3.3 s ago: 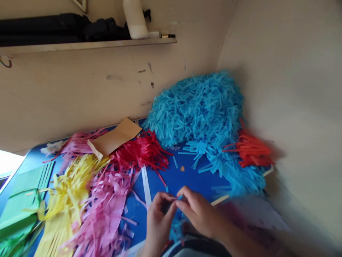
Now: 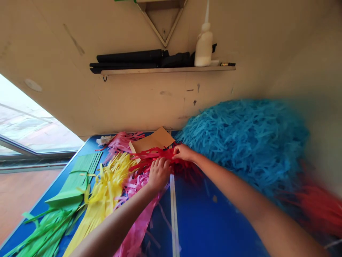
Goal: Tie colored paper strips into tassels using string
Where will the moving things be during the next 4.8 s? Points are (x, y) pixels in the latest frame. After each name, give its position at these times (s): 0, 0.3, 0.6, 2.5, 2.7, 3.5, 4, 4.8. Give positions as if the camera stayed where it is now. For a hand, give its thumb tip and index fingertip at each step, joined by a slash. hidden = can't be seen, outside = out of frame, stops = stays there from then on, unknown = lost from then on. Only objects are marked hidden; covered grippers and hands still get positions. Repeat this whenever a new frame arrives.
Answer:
red fringed paper sheet: (167, 158) (167, 157) (169, 158) (191, 231) (191, 223) (199, 222) (206, 226) (196, 226)
left hand: (170, 165)/(170, 161) (176, 168)/(173, 160) (181, 172)/(172, 167) unknown
right hand: (172, 157)/(173, 155) (173, 152)/(171, 151) (176, 165)/(171, 151) (213, 235)/(204, 236) (205, 236)/(195, 234) (216, 209)/(216, 194) (231, 247)/(221, 221) (209, 220)/(213, 228)

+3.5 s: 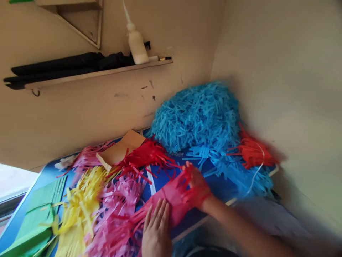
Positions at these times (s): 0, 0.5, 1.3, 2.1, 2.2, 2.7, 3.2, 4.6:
left hand: (161, 223)/(170, 203) (177, 219)/(182, 205) (165, 206)/(165, 208) (165, 206)/(164, 210) (164, 205)/(163, 204) (168, 215)/(172, 212) (166, 209)/(168, 211) (170, 206)/(171, 203)
right hand: (187, 184)/(186, 172) (196, 205)/(187, 190) (186, 196)/(189, 200) (184, 195)/(188, 200) (184, 194)/(188, 197) (188, 207)/(181, 205) (183, 199)/(182, 200) (181, 198)/(181, 197)

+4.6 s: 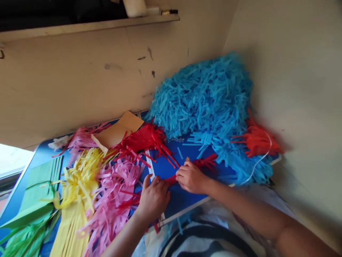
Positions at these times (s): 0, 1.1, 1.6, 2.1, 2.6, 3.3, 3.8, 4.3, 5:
red fringed paper sheet: (172, 180) (171, 179) (172, 178) (171, 178) (174, 177) (175, 179) (176, 177) (173, 187) (183, 209)
left hand: (168, 189)/(169, 186) (160, 186)/(163, 187) (160, 182)/(160, 186) (162, 181)/(168, 180) (170, 178)/(172, 180) (164, 183)/(163, 185) (167, 183)/(173, 180) (169, 187)/(174, 187) (177, 197)/(182, 193)
right hand: (179, 182)/(179, 181) (179, 175)/(182, 176) (181, 172)/(185, 172) (181, 172)/(182, 174) (176, 176)/(177, 175) (183, 172)/(186, 173) (180, 173)/(180, 174) (175, 185)/(177, 187) (180, 192)/(180, 188)

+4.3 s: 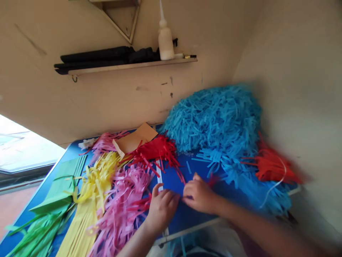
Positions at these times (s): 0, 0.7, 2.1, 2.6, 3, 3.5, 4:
red fringed paper sheet: (181, 198) (190, 218) (182, 218) (186, 214) (186, 215) (186, 221) (189, 212)
left hand: (177, 197)/(181, 197) (185, 204)/(190, 202) (180, 196)/(180, 202) (185, 198)/(186, 200) (186, 204)/(189, 199) stops
right hand: (182, 196)/(184, 199) (188, 200)/(188, 198) (187, 185)/(187, 188) (190, 191)/(189, 196) (191, 193)/(191, 198) (190, 199)/(192, 202) (191, 202)/(190, 202)

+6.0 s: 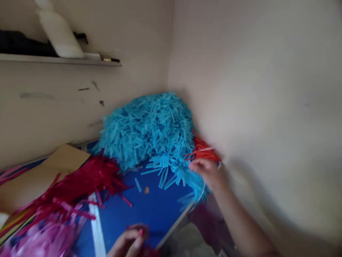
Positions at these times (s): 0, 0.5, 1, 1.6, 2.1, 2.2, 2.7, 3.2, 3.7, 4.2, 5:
white string: (199, 158) (134, 199) (130, 247) (136, 246) (165, 204) (170, 198) (188, 173) stops
pink fringed paper sheet: (43, 241) (43, 241) (43, 241) (43, 241) (43, 241) (43, 241) outside outside outside outside outside
right hand: (189, 164)/(188, 167) (133, 211)/(136, 213) (125, 254)/outside outside unknown

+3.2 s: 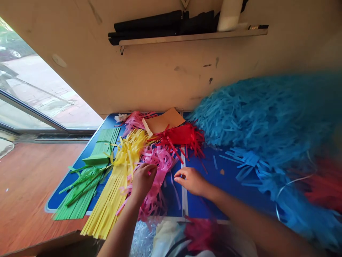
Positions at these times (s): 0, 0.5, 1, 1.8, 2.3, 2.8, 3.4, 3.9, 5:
pink fringed paper sheet: (154, 180) (152, 181) (154, 187) (155, 185) (155, 185) (157, 177) (161, 177) (246, 150) (234, 160)
pink fringed paper sheet: hidden hidden hidden hidden hidden hidden hidden (164, 172) (153, 172)
left hand: (156, 168)/(158, 169) (158, 177)/(162, 178) (154, 175)/(158, 175) (153, 172)/(155, 172) (154, 177)/(154, 178) (153, 174)/(154, 175) (144, 174)/(147, 174) (146, 167)/(148, 167) (142, 171)/(140, 166)
right hand: (176, 179)/(174, 180) (174, 186)/(172, 186) (165, 185)/(160, 183) (159, 174)/(158, 177) (158, 171)/(162, 177) (164, 173)/(164, 176) (175, 167)/(176, 169) (267, 145)/(262, 148) (154, 162)/(153, 172)

